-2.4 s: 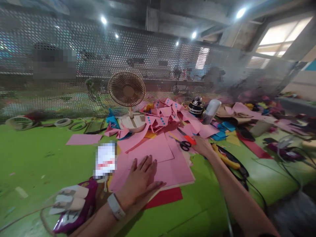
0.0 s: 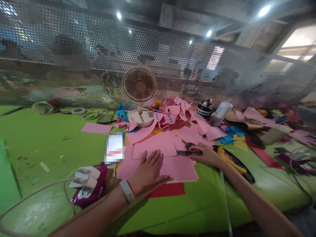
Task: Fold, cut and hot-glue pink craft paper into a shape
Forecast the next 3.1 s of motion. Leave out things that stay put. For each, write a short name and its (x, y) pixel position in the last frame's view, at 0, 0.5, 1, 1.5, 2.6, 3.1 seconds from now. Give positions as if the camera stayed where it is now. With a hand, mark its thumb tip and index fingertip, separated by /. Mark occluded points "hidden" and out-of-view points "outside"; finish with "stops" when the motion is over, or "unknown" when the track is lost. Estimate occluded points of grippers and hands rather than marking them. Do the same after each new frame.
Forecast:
orange-red utility knife: (191, 153) (191, 156) (190, 158) (184, 160) (183, 159) (181, 162)
right hand: (191, 156)/(189, 150) (193, 159)/(188, 152) (190, 161)/(185, 153) (187, 163)/(183, 156) (183, 162)/(180, 155) (187, 165)/(182, 158)

